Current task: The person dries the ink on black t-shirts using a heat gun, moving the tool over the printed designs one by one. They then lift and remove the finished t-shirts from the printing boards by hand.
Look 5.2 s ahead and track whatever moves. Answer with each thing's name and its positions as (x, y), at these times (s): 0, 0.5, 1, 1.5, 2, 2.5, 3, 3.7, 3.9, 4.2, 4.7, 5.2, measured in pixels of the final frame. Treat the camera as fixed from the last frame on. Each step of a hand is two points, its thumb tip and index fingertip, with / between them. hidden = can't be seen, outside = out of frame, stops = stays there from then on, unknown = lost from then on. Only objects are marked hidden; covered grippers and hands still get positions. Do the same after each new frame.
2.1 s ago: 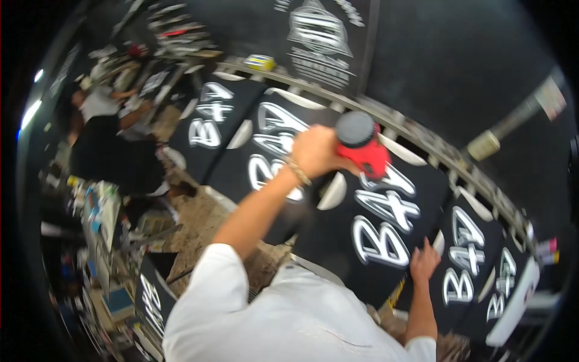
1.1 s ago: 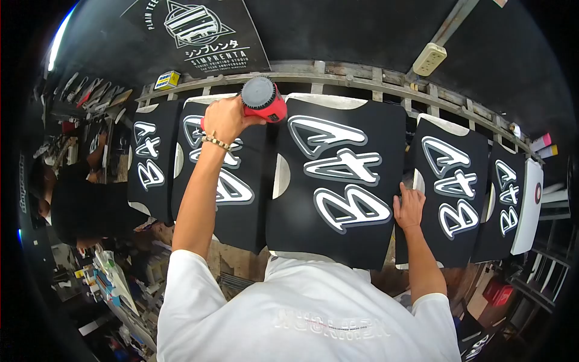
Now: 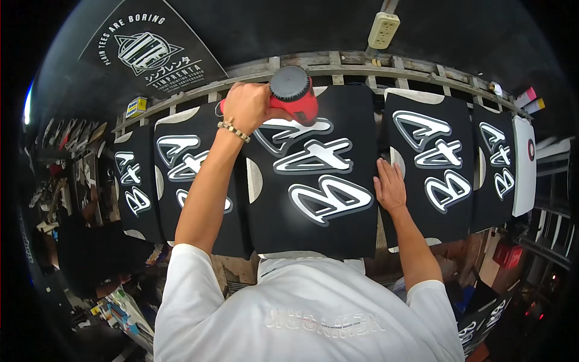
red heat gun: (292, 96) (331, 106) (282, 120) (243, 148) (281, 126) (324, 104) (258, 102) (221, 119) (232, 113) (222, 116) (252, 112) (269, 116)
left hand: (291, 117)/(267, 102) (325, 126)/(300, 104) (278, 140)/(259, 119) (241, 167)/(224, 148) (275, 146)/(257, 128) (317, 124)/(298, 103) (258, 121)/(234, 108) (223, 139)/(203, 129) (234, 133)/(214, 122) (227, 136)/(206, 127) (254, 132)/(233, 119) (269, 136)/(246, 120)

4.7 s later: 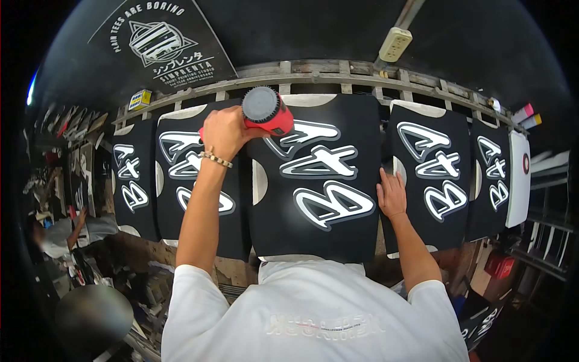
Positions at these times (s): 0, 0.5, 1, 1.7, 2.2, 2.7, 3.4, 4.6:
red heat gun: (267, 113) (284, 118) (262, 131) (263, 147) (249, 142) (224, 115) (251, 96) (260, 100)
left hand: (268, 134)/(248, 119) (283, 138)/(261, 121) (262, 151)/(241, 135) (262, 166)/(241, 151) (254, 158)/(232, 145) (228, 135)/(209, 122) (256, 115)/(236, 102) (263, 122)/(243, 105)

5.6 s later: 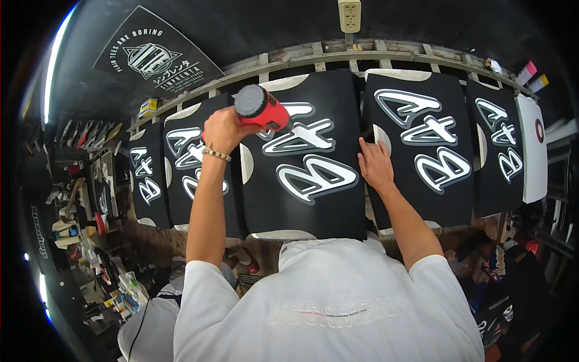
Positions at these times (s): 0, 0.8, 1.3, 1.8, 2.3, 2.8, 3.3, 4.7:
red heat gun: (260, 109) (260, 114) (298, 105) (319, 109) (300, 123) (326, 132) (279, 144) (236, 147)
left hand: (264, 129)/(244, 117) (267, 134)/(246, 123) (301, 125)/(283, 109) (319, 130)/(298, 113) (304, 142)/(284, 126) (325, 152)/(305, 134) (283, 166)/(261, 151) (236, 164)/(220, 150)
right hand: (359, 153)/(361, 136) (359, 153)/(361, 136) (360, 153)/(362, 138) (363, 154)/(362, 146) (362, 154)/(362, 147) (360, 156)/(362, 150) (358, 155)/(361, 154) (352, 154)/(356, 134)

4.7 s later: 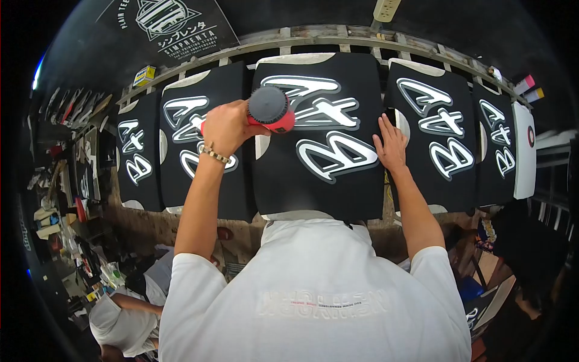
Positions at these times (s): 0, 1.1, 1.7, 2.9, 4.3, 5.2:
red heat gun: (270, 111) (247, 106) (290, 89) (256, 123) (269, 144) (270, 153)
left hand: (267, 130)/(250, 112) (244, 127)/(229, 109) (286, 107)/(271, 88) (263, 143)/(240, 133) (278, 166)/(251, 155) (280, 174)/(253, 165)
right hand: (374, 135)/(381, 116) (377, 132)/(382, 115) (376, 133)/(382, 116) (375, 135)/(379, 117) (349, 106)/(343, 87) (385, 143)/(381, 131)

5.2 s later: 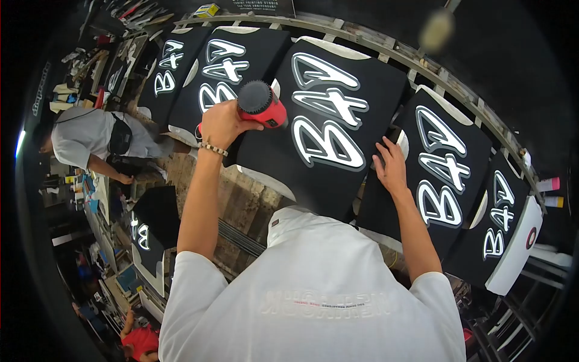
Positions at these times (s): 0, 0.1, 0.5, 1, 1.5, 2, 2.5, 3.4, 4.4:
red heat gun: (261, 106) (265, 105) (302, 115) (294, 127) (309, 100) (335, 105) (314, 103) (347, 123) (370, 156)
left hand: (260, 127)/(242, 110) (266, 126)/(248, 108) (299, 134)/(280, 116) (293, 147)/(274, 130) (306, 122)/(291, 102) (331, 127)/(318, 102) (312, 125)/(297, 103) (343, 145)/(329, 117) (357, 175)/(353, 146)
right hand: (376, 155)/(378, 142) (375, 156)/(377, 143) (376, 155)/(378, 142) (376, 155)/(379, 143) (378, 171)/(381, 162) (379, 177)/(383, 168) (379, 177)/(383, 169) (385, 176)/(387, 173) (390, 174)/(392, 172)

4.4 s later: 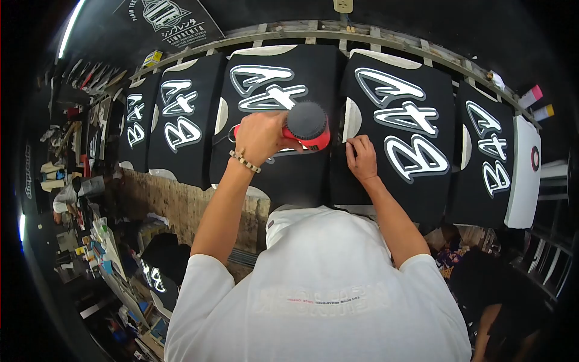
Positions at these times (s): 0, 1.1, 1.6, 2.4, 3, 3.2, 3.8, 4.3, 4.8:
red heat gun: (306, 129) (270, 128) (272, 116) (240, 99) (277, 119) (292, 125) (259, 138) (233, 153) (269, 140)
left hand: (300, 150)/(286, 125) (262, 146)/(253, 122) (264, 133)/(255, 110) (235, 119)/(228, 96) (268, 136)/(263, 110) (283, 144)/(276, 117) (248, 154)/(244, 129) (227, 172)/(218, 149) (263, 157)/(252, 135)
right hand: (348, 142)/(349, 139) (343, 161)/(344, 147) (341, 162)/(345, 147) (344, 163)/(348, 151) (346, 163)/(350, 153) (347, 163)/(351, 156) (327, 155)/(332, 143) (326, 147)/(326, 135) (326, 147)/(326, 134)

